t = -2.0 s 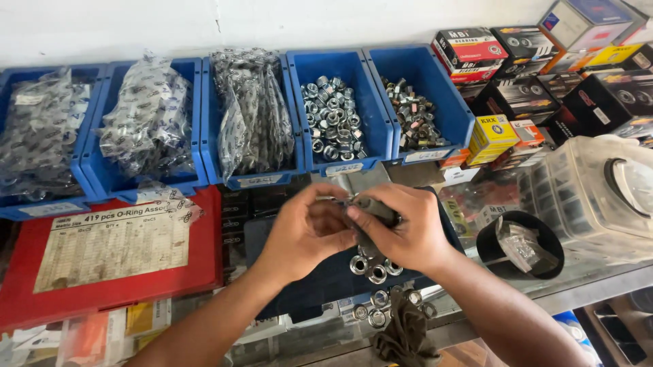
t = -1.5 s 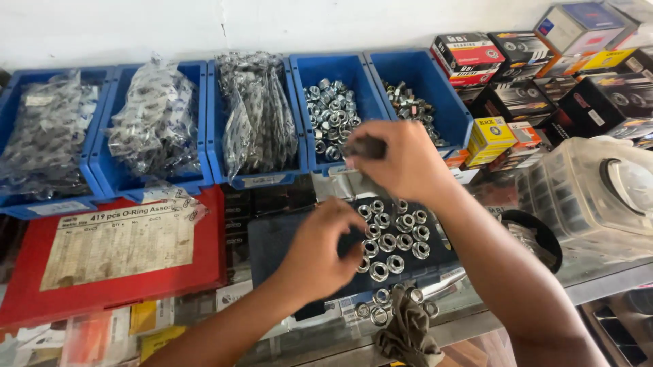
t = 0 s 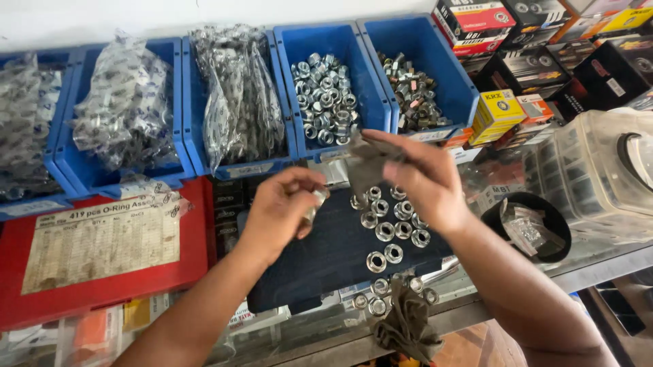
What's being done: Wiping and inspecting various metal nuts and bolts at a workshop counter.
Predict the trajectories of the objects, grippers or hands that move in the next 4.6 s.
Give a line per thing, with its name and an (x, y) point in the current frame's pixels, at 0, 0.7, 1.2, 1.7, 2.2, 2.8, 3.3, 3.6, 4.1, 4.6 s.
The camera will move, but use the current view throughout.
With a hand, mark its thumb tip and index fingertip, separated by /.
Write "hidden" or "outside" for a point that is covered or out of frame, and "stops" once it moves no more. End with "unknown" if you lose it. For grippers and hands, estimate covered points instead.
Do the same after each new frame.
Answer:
small grey-brown rag: (367, 163) (351, 205) (364, 140) (340, 162) (332, 199) (345, 189) (353, 98) (380, 148) (352, 202) (330, 208)
silver flange nut: (318, 197) (343, 214) (347, 162) hidden hidden hidden hidden hidden hidden hidden
silver flange nut: (309, 213) (332, 224) (336, 212) (334, 202) hidden hidden hidden hidden hidden hidden
silver flange nut: (377, 262) (377, 262) (377, 262) (377, 262) (377, 262) (377, 262) (375, 260) (353, 211) (329, 195) (326, 195)
left hand: (317, 200)/(322, 180) (330, 205)/(334, 187) (333, 193)/(336, 195) (324, 191)/(322, 195) (335, 208)/(323, 199) (344, 211)/(338, 193) (367, 288)/(381, 277) (352, 219)/(354, 199) (328, 198)/(324, 186) (323, 190)/(325, 192)
right hand: (376, 170)/(358, 135) (346, 204)/(340, 192) (355, 161)/(353, 139) (344, 165)/(343, 149) (349, 206)/(348, 211) (343, 199)/(338, 174) (361, 101)/(350, 86) (379, 156)/(367, 144) (340, 212)/(330, 196) (340, 206)/(326, 202)

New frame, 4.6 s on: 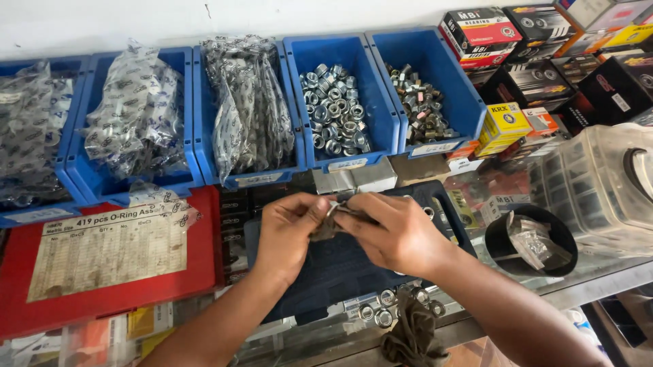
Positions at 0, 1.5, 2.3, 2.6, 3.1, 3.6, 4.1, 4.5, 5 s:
small grey-brown rag: (337, 220) (360, 220) (395, 204) (373, 216) (366, 223) (397, 191) (369, 216) (375, 224) (377, 228)
silver flange nut: (364, 211) (364, 211) (364, 211) (362, 214) (351, 213) (341, 212) (346, 213) stops
left hand: (330, 201)/(331, 203) (347, 225)/(334, 189) (351, 232)/(356, 216) (346, 220)/(349, 200) (347, 217)/(358, 210) (354, 225)/(347, 202) (355, 236)/(348, 211) (353, 228)/(351, 207) (355, 235)/(351, 214)
right hand: (348, 220)/(334, 215) (345, 241)/(358, 231) (397, 201)/(386, 189) (371, 216)/(367, 204) (360, 224)/(352, 215) (376, 191)/(382, 184) (375, 214)/(349, 214) (354, 235)/(359, 231) (358, 238)/(348, 225)

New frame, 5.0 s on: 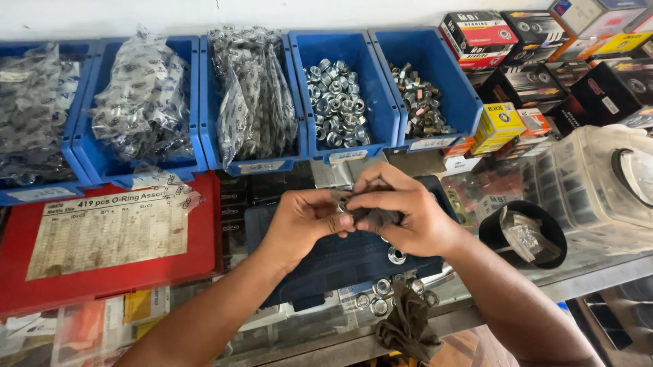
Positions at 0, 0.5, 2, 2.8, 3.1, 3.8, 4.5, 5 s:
crumpled olive rag: (407, 321) (407, 321) (473, 291) (495, 244) (439, 245) (434, 254) (494, 294) (480, 291)
silver flange nut: (372, 223) (372, 223) (372, 223) (376, 219) (374, 228) (398, 259) (375, 226) hidden
left hand: (353, 222)/(349, 203) (369, 217)/(357, 204) (392, 178)/(397, 186) (383, 237)/(385, 199) (384, 239)/(383, 215) (407, 267)/(407, 256) (386, 242)/(389, 223) (364, 158)/(351, 159)
right hand: (357, 222)/(348, 208) (367, 214)/(364, 214) (490, 298)/(499, 291) (494, 245)/(522, 248) (428, 252)/(426, 242) (415, 254)/(419, 249) (479, 281)/(496, 280) (466, 280)/(478, 274)

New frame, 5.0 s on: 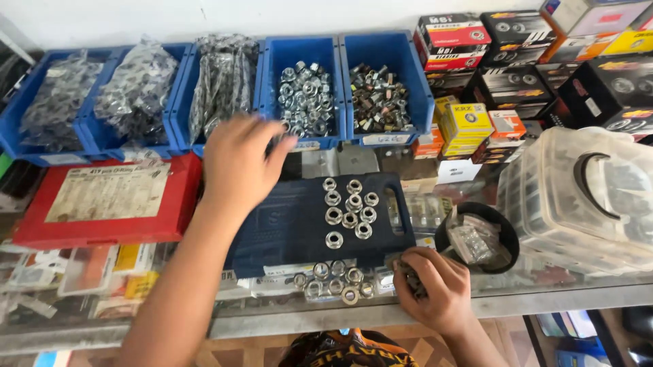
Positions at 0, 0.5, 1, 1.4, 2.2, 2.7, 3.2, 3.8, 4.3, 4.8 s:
crumpled olive rag: (410, 277) (412, 280) (420, 271) (411, 296) (390, 296) (385, 286) (380, 292) (388, 277) (427, 280) (405, 268)
silver flange nut: (335, 240) (335, 240) (337, 237) (399, 291) (316, 119) hidden hidden hidden hidden hidden
silver flange nut: (300, 279) (300, 279) (300, 279) (300, 279) (300, 279) (300, 279) (297, 282) (360, 270) (401, 283) (337, 178)
left hand: (293, 135)/(280, 135) (296, 160)/(304, 167) (342, 244)/(333, 233) (398, 294)/(410, 276) (321, 130)/(318, 118) (308, 94)/(312, 88) (292, 293)/(292, 276) (351, 277)/(355, 253) (399, 282)/(409, 269) (332, 178)/(339, 188)
right hand: (399, 266)/(405, 259) (401, 266)/(403, 260) (405, 260)/(421, 251) (402, 287)/(411, 276) (387, 289)/(382, 269) (389, 285)/(383, 264) (364, 301)/(366, 265) (393, 284)/(387, 263) (403, 285)/(416, 271) (400, 267)/(397, 247)

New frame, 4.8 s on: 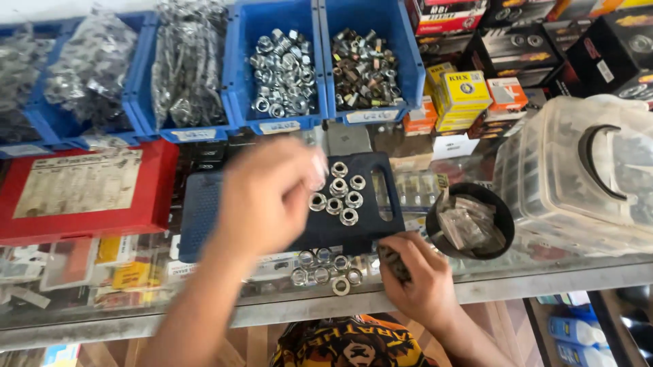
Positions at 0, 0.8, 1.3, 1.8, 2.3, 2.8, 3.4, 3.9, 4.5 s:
crumpled olive rag: (393, 263) (377, 271) (368, 272) (359, 273) (377, 264) (389, 258) (391, 256) (391, 260) (383, 269)
round black container with plastic bags: (469, 222) (469, 222) (460, 220) (50, 172) (59, 176) stops
silver flange nut: (300, 276) (300, 276) (300, 276) (300, 276) (300, 276) (326, 265) (368, 266) (329, 186) (281, 85)
left hand: (307, 171)/(312, 182) (441, 231)/(458, 187) (434, 262)/(476, 164) (80, 195)/(3, 153) (279, 275)/(273, 264) (316, 281)/(321, 254) (368, 277)/(373, 257) (370, 269)/(381, 241) (281, 91)/(284, 75)
right hand: (388, 261)/(383, 241) (379, 266)/(374, 248) (376, 269)/(366, 256) (357, 270)/(353, 255) (377, 274)/(367, 247) (392, 271)/(403, 243) (386, 269)/(385, 250) (377, 273)/(381, 239) (375, 271)/(384, 255)

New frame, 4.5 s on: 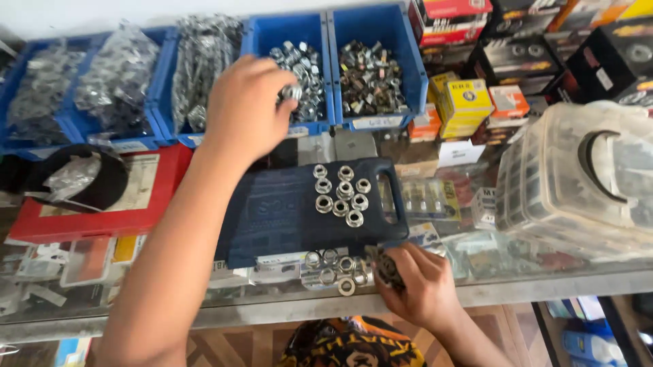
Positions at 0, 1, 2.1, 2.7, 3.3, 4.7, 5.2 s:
crumpled olive rag: (386, 268) (399, 238) (438, 260) (417, 250) (412, 251) (362, 157) (351, 176)
silver flange nut: (323, 204) (312, 214) (317, 192) hidden hidden hidden hidden
silver flange nut: (319, 171) (319, 171) (319, 171) (319, 171) (315, 167) hidden (336, 166)
left hand: (290, 99)/(293, 84) (314, 225)/(314, 210) (318, 203)/(317, 188) (302, 87)/(312, 69) (314, 193)/(320, 182) (348, 182)/(352, 181) (322, 165)/(331, 160)
right hand: (378, 270)/(387, 254) (389, 248)/(408, 219) (438, 247)/(434, 257) (402, 236)/(409, 249) (398, 235)/(409, 242) (358, 149)/(355, 163) (336, 184)/(336, 153)

